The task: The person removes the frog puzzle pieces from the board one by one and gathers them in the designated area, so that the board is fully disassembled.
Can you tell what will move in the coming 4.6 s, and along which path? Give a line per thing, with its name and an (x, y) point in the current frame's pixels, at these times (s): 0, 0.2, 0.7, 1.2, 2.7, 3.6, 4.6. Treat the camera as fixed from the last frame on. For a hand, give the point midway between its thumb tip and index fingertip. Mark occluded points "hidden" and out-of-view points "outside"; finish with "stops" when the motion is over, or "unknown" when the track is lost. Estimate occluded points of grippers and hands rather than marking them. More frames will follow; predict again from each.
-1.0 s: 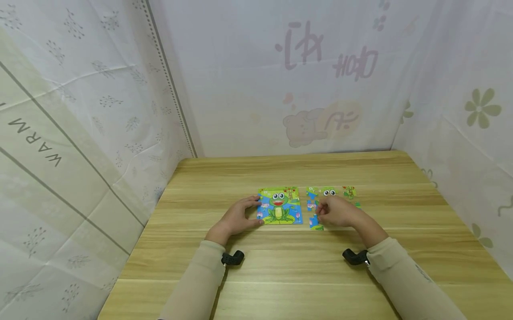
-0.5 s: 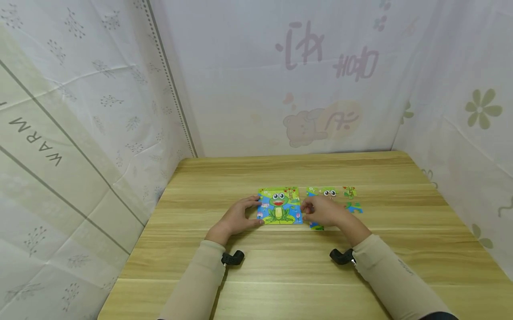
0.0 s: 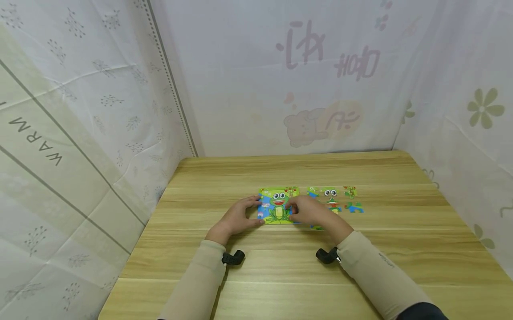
frog belly puzzle piece: (280, 217) (280, 217) (280, 216) (280, 214) (292, 209) (325, 216) (337, 223)
right hand: (282, 216) (278, 216) (278, 216) (279, 215) (293, 210) (327, 216) (340, 225)

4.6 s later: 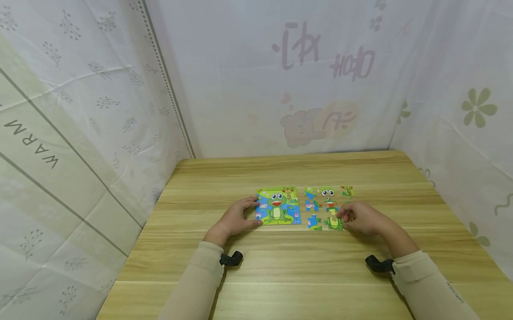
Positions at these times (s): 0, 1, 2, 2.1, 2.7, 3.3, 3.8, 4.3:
right hand: (337, 224) (314, 215) (287, 218) (287, 218) (288, 217) (287, 217) (287, 217) (295, 216)

